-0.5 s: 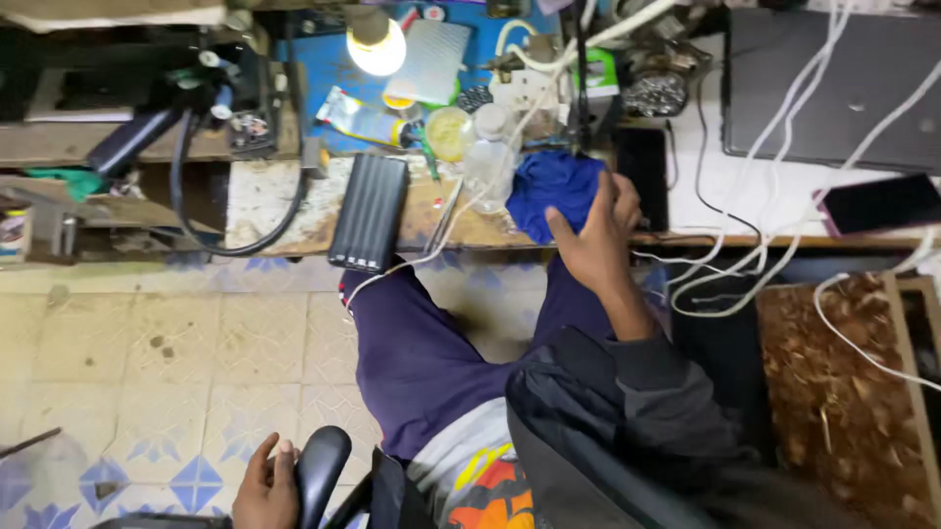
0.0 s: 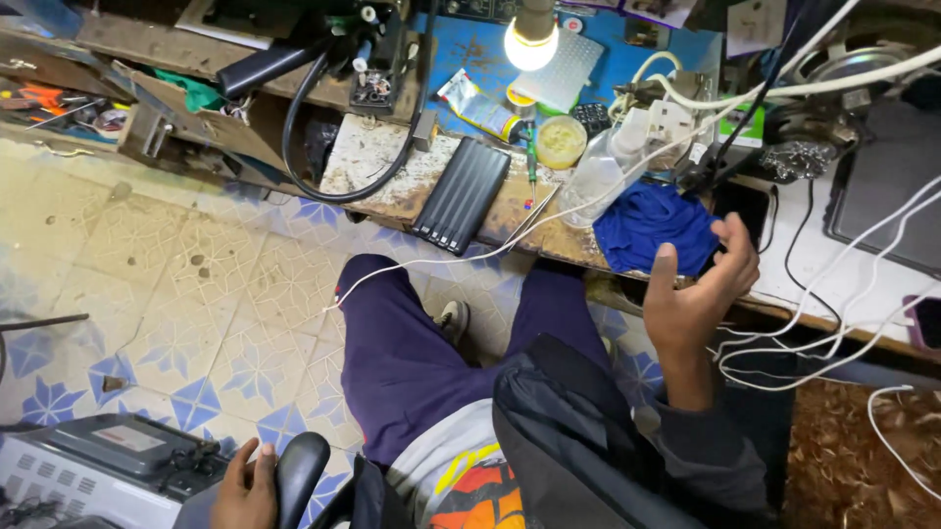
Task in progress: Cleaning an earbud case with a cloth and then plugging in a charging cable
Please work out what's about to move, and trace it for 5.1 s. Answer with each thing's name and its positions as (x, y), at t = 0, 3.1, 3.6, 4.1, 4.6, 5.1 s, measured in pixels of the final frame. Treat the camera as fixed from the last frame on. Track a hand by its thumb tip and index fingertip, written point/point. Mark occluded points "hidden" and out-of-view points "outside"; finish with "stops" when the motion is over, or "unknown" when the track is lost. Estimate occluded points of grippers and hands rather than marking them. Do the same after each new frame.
white earbud case: hidden hidden (265, 270) (510, 344) (566, 432) (544, 410)
left hand: (268, 447)/(260, 443) outside (209, 258)/(242, 238) (448, 254)/(479, 235) (558, 400)/(587, 394) (547, 388)/(554, 387)
right hand: (668, 249)/(731, 217) outside outside (487, 343)/(495, 298) (566, 462)/(587, 378) (654, 350)/(645, 329)

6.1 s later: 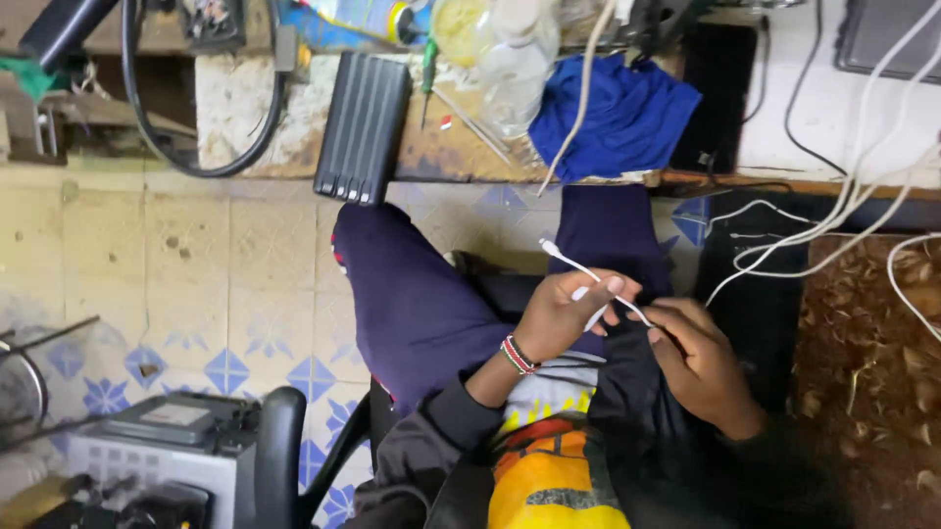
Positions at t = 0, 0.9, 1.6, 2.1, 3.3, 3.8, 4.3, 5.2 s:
white earbud case: (590, 307) (531, 313) (538, 304) (542, 303) hidden hidden (554, 284) (551, 289)
white charging cable: (632, 309) (589, 333) (590, 332) (562, 323) (567, 328) (567, 329) (595, 301) (595, 307)
left hand: (622, 286)/(631, 283) (521, 258)/(550, 273) (523, 267)/(548, 272) (523, 267)/(547, 277) (522, 301)/(561, 339) (519, 301)/(558, 337) (544, 287)/(552, 262) (514, 265)/(550, 265)
right hand: (657, 325)/(637, 302) (551, 333)/(545, 329) (556, 329)/(555, 335) (554, 327)/(556, 332) (559, 334)/(569, 358) (558, 333)/(562, 352) (587, 308)/(570, 312) (587, 313)/(569, 316)

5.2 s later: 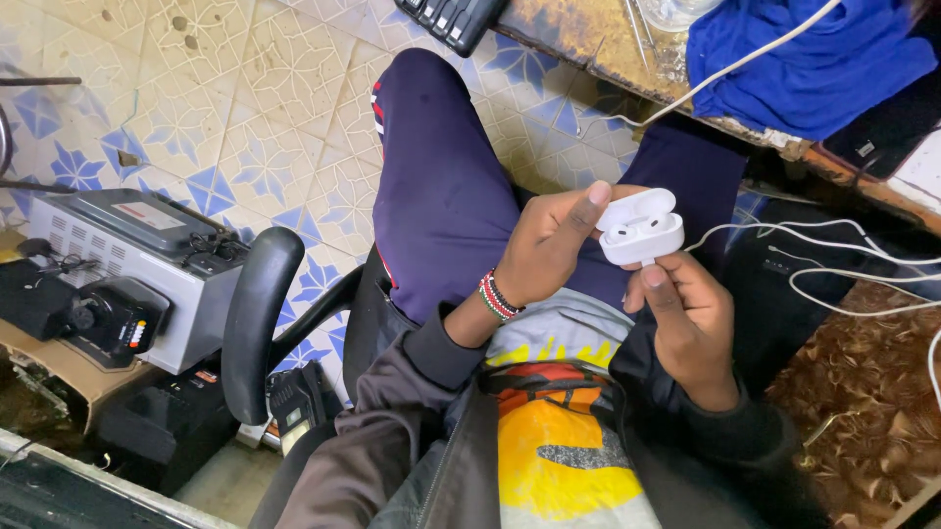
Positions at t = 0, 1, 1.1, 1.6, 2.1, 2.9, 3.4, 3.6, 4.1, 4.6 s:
white earbud case: (640, 229) (651, 223) (651, 222) (655, 222) (631, 227) (629, 218) (589, 221) (575, 222) (719, 236) (678, 251)
blue cloth: (801, 62) (801, 62) (801, 62) (801, 62) (801, 62) (801, 62) (801, 62) (768, 38) (740, 343) (747, 276)
white charging cable: (650, 266) (655, 257) (655, 256) (692, 274) (673, 287) (659, 268) (635, 286) (615, 300) (934, 326) (940, 324)
left hand: (612, 185)/(648, 201) (628, 216)/(653, 182) (632, 223)/(655, 186) (633, 233)/(660, 192) (659, 260)/(663, 184) (662, 233)/(672, 183) (579, 180)/(629, 210) (577, 183)/(624, 200) (712, 212)/(798, 182) (689, 256)/(734, 187)
right hand: (653, 270)/(626, 265) (658, 262)/(632, 260) (659, 260)/(632, 259) (671, 251)/(680, 243) (648, 256)/(656, 247) (648, 253)/(649, 245) (709, 115)/outside (751, 81)/(827, 16) (690, 323)/(786, 262) (748, 217)/(836, 162)

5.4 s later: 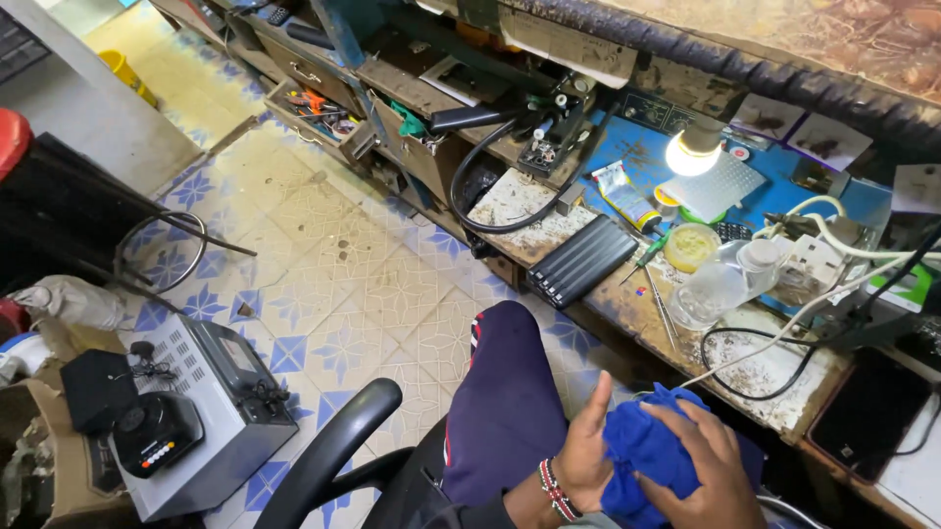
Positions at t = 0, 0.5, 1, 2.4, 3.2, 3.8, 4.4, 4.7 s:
white earbud case: hidden hidden hidden hidden hidden (682, 422) (643, 437) (646, 428)
blue cloth: (662, 453) (777, 456) (719, 450) (701, 444) (710, 439) (828, 448) (686, 436) (690, 437)
white charging cable: (787, 510) hidden hidden (649, 494) (652, 494) (663, 489) (651, 511) (648, 518)
left hand: (610, 377)/(662, 433) (714, 502)/(719, 450) (690, 480)/(691, 470) (673, 454)/(668, 445) (655, 457)/(660, 450) (655, 442)/(662, 422) (661, 441)/(649, 445) (659, 440)/(647, 449)
right hand: (642, 478)/(651, 408) (776, 441)/(802, 429) (713, 442)/(740, 415) (691, 441)/(714, 417) (732, 434)/(743, 420) (901, 460)/(895, 418) (680, 456)/(688, 395) (662, 463)/(688, 396)

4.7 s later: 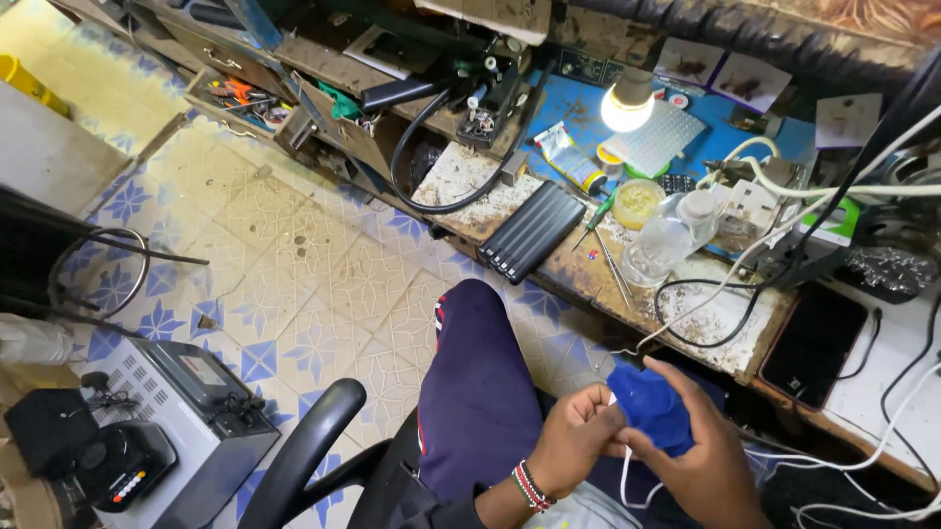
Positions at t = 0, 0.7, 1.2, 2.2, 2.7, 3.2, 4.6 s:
white earbud case: (615, 397) (612, 384) (618, 384) (621, 393) hidden hidden (646, 440)
blue cloth: (653, 407) (663, 408) (673, 415) (680, 426) (654, 397) (640, 400) (678, 422)
white charging cable: (623, 485) (632, 463) (627, 477) (643, 472) (760, 456) (764, 457) (786, 463)
left hand: (627, 407)/(617, 417) (620, 385)/(623, 398) (616, 382)/(633, 403) (622, 396)/(638, 401) (636, 408)/(642, 365) (601, 379)/(634, 360) (665, 461)/(667, 448)
right hand: (631, 431)/(651, 362) (641, 415)/(658, 359) (662, 434)/(662, 373) (667, 428)/(663, 385) (633, 435)/(650, 365) (633, 449)/(669, 361) (671, 399)/(676, 380)

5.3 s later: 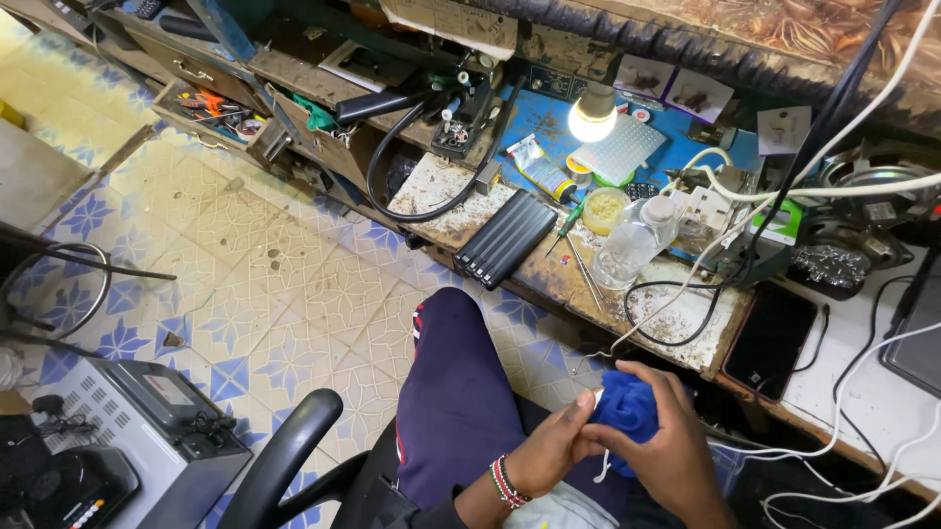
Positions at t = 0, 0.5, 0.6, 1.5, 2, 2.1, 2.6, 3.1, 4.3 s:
white earbud case: (598, 398) (584, 394) (590, 393) (581, 402) hidden hidden hidden (616, 412) (591, 395)
white charging cable: (603, 470) (589, 460) (598, 470) (585, 479) (585, 452) (582, 461) (588, 460) (590, 455) (580, 458)
left hand: (589, 390)/(628, 398) (596, 393)/(615, 401) (599, 397)/(618, 399) (576, 376)/(595, 407) (593, 388)/(620, 400) (587, 384)/(614, 399) (613, 410)/(618, 389) (622, 431)/(629, 392) (601, 403)/(616, 408)
right hand: (589, 426)/(620, 363) (597, 431)/(614, 374) (597, 421)/(616, 371) (608, 438)/(605, 376) (601, 418)/(604, 380) (588, 425)/(600, 378) (613, 427)/(617, 397) (625, 401)/(617, 388) (598, 426)/(609, 385)

